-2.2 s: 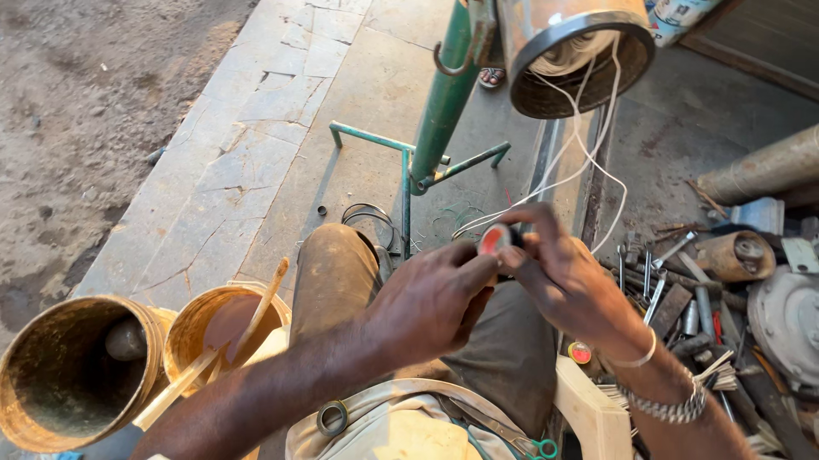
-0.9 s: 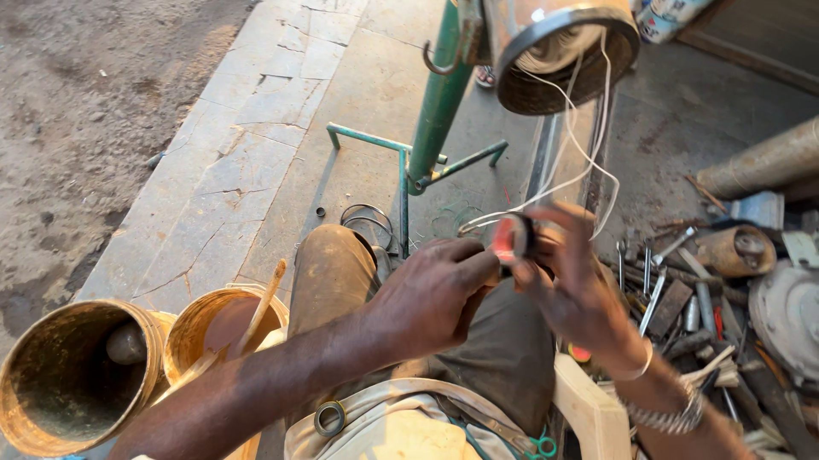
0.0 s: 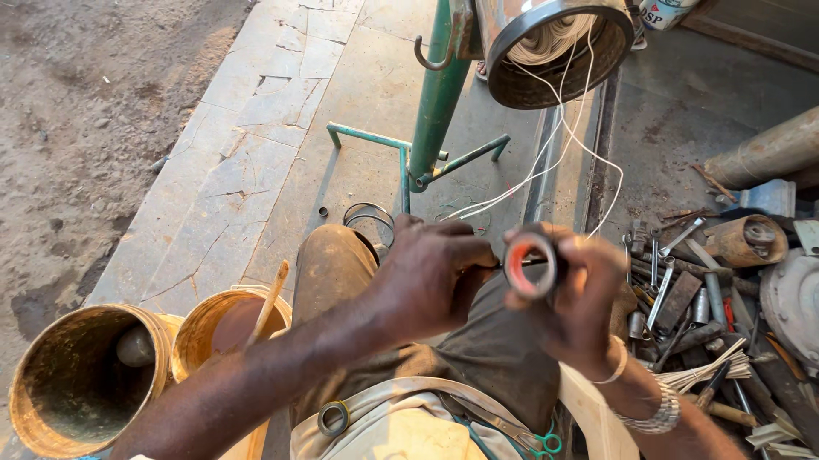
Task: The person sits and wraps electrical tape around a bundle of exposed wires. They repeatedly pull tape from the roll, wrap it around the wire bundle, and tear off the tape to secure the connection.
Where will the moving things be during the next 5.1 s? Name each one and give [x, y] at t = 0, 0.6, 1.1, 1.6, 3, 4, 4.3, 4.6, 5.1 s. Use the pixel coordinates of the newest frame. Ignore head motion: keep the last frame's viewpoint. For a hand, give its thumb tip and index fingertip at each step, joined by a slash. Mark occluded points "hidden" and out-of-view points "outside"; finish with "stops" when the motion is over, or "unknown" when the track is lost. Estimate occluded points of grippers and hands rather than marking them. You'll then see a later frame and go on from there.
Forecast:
black electrical tape roll with red core: [531, 264] [481, 297] [504, 224] [483, 306] [487, 289] [488, 282] [462, 218] [464, 265] [488, 211]
bundle of white wires with colored ends: [548, 170] [540, 172] [538, 167] [536, 179] [522, 171] [522, 170] [527, 156] [525, 168] [537, 152]
left hand: [478, 278]/[484, 274] [449, 278]/[464, 275] [460, 287]/[469, 270] [459, 282]/[476, 277] [439, 272]/[451, 267] [434, 268]/[450, 258] [446, 268]/[453, 244] [442, 261]/[448, 252] [438, 281]/[459, 246]
right hand: [502, 299]/[555, 249] [486, 317]/[495, 249] [501, 248]/[516, 196] [489, 308]/[500, 298] [459, 307]/[500, 277] [459, 314]/[499, 239] [459, 225]/[462, 199] [475, 272]/[480, 212] [490, 225]/[488, 187]

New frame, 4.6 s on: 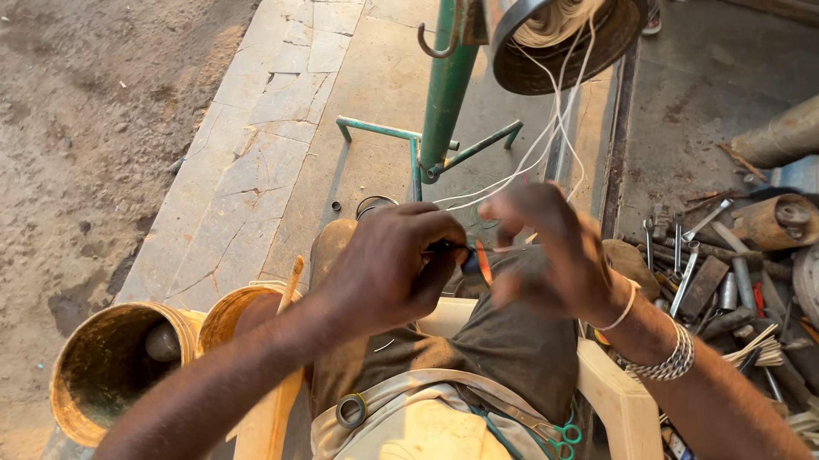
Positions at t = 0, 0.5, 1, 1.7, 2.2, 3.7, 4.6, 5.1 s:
black electrical tape roll with red core: [476, 261] [500, 205] [486, 273] [475, 234] [527, 239] [505, 260] [500, 290] [509, 311]
bundle of white wires with colored ends: [537, 160] [550, 142] [547, 163] [541, 154] [551, 164] [548, 166] [555, 169] [552, 190]
left hand: [454, 256]/[459, 248] [450, 276]/[471, 241] [466, 260]/[465, 252] [458, 271]/[470, 247] [471, 248]/[468, 242] [473, 248]/[475, 245] [481, 272]/[482, 264] [481, 311]/[487, 296]
right hand: [487, 268]/[491, 206] [502, 219]/[500, 180] [486, 311]/[495, 276] [476, 214]/[490, 208] [515, 277]/[543, 209] [500, 301]/[517, 270] [529, 305]/[516, 268] [505, 334]/[490, 290]

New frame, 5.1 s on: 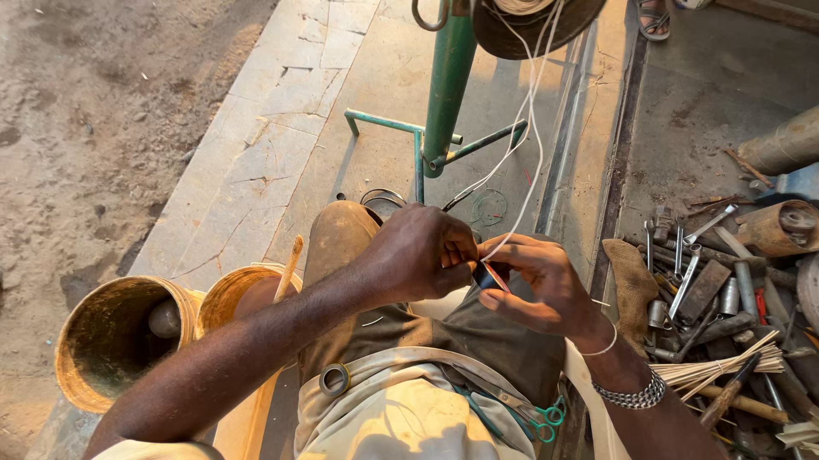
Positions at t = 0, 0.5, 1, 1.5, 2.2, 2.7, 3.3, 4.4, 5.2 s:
black electrical tape roll with red core: [491, 277] [489, 287] [482, 355] [509, 245] [522, 241] [533, 242] [535, 244] hidden [553, 225]
bundle of white wires with colored ends: [535, 160] [519, 176] [513, 170] [517, 154] [522, 135] [524, 130] [518, 136] [526, 131] [521, 137]
left hand: [464, 275]/[470, 262] [462, 276]/[458, 264] [441, 222]/[441, 226] [452, 262]/[457, 276] [469, 243]/[463, 237] [476, 250]/[481, 257] [481, 256]/[479, 259] [426, 212]/[425, 206] [418, 223]/[412, 222]
right hand: [486, 298]/[474, 258] [475, 299]/[477, 266] [495, 366]/[475, 356] [484, 238]/[483, 245] [497, 232]/[490, 233] [506, 231]/[500, 233] [509, 229]/[500, 230] [512, 206]/[512, 213] [527, 203]/[540, 207]

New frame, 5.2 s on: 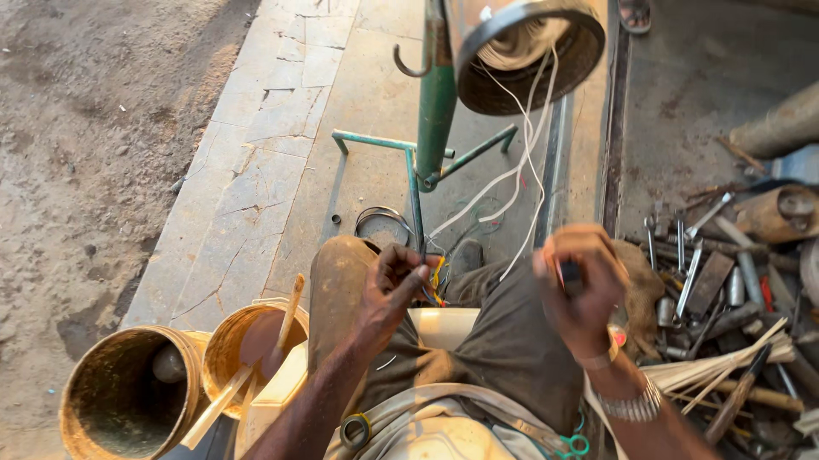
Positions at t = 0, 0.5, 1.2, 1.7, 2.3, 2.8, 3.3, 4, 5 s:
black electrical tape roll with red core: [568, 273] [538, 328] [526, 356] [608, 329] [548, 311] [513, 353] [496, 336] [481, 320] [504, 304]
bundle of white wires with colored ends: [522, 172] [520, 180] [517, 207] [553, 194] [533, 192] [533, 192] [531, 202] [522, 205] [615, 223]
left hand: [424, 268]/[418, 266] [417, 278]/[411, 269] [425, 271]/[378, 229] [500, 338]/[511, 269] [462, 302]/[466, 292] [454, 319]/[482, 308] [485, 350]/[484, 326] [446, 335]/[446, 308] [439, 328]/[434, 295]
right hand: [539, 251]/[552, 254] [502, 319]/[506, 313] [510, 370]/[501, 354] [592, 338]/[567, 292] [521, 305]/[516, 297] [480, 360]/[473, 288] [492, 278]/[477, 253] [468, 342]/[459, 317] [475, 311]/[475, 303]

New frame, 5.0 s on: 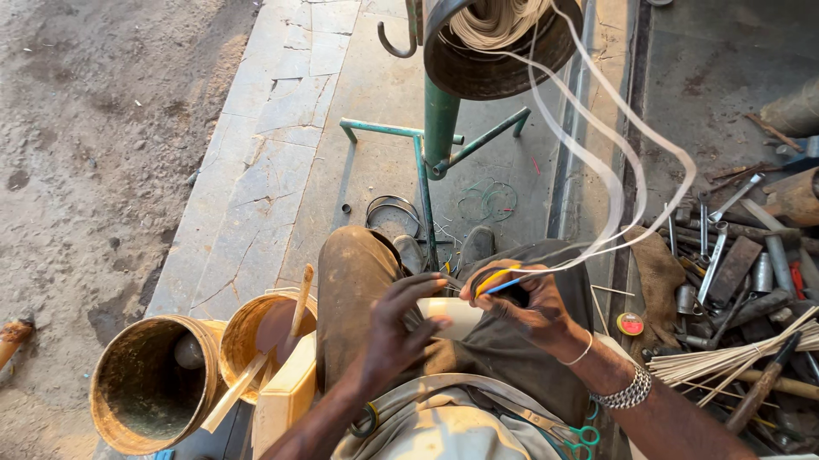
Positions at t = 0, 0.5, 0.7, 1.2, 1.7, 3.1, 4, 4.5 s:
black electrical tape roll with red core: [509, 295] [493, 320] [501, 308] [477, 303] hidden [541, 318] [576, 303] [622, 275]
bundle of white wires with colored ends: [627, 211] [578, 192] [513, 197] [436, 199] [451, 204] [509, 205] [549, 184] [609, 138]
left hand: [444, 320]/[438, 287] [491, 280]/[495, 270] [467, 286]/[479, 276] [449, 280]/[452, 272] [441, 276]/[441, 268] [547, 394]/[511, 323] [549, 358]/[492, 208] [414, 248]/[444, 210]
right hand: [480, 303]/[480, 294] [465, 308]/[468, 287] [477, 298]/[478, 285] [452, 310]/[461, 307] [449, 348]/[451, 334] [496, 307]/[501, 297] [534, 293]/[535, 285] [632, 252]/[617, 245]

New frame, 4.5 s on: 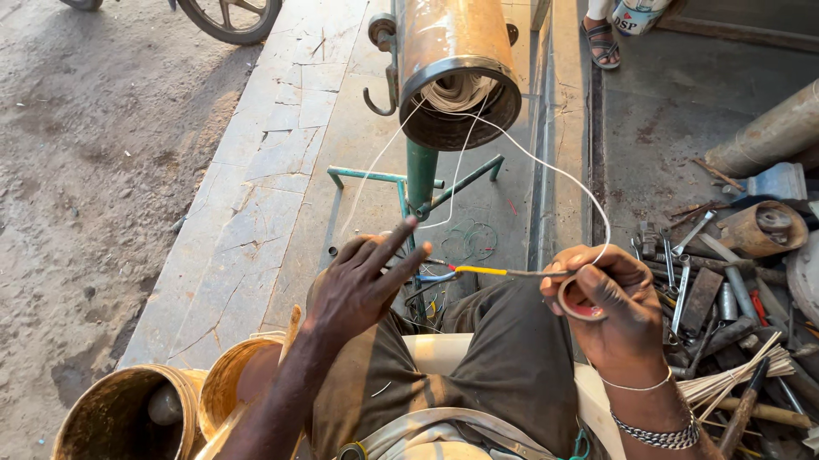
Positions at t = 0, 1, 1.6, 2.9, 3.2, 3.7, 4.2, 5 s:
black electrical tape roll with red core: [585, 296] [580, 274] [520, 324] [516, 333] [519, 327] [491, 322] [493, 327] [595, 259]
bundle of white wires with colored ends: [563, 179] [550, 151] [617, 193] [616, 200] [617, 204] [597, 195] [598, 188] [517, 168]
left hand: [400, 281]/[427, 245] [443, 302]/[429, 309] [504, 331]/[504, 308] [493, 320]/[500, 308] [495, 326]/[497, 312] [468, 316]/[470, 300] [477, 309]/[472, 303] [409, 323]/[421, 317]
right hand: [591, 275]/[579, 270] [585, 247]/[579, 241] [525, 385]/[554, 282] [517, 391]/[544, 292] [516, 378]/[546, 286] [485, 347]/[476, 304] [494, 359]/[481, 306] [649, 277]/[579, 245]

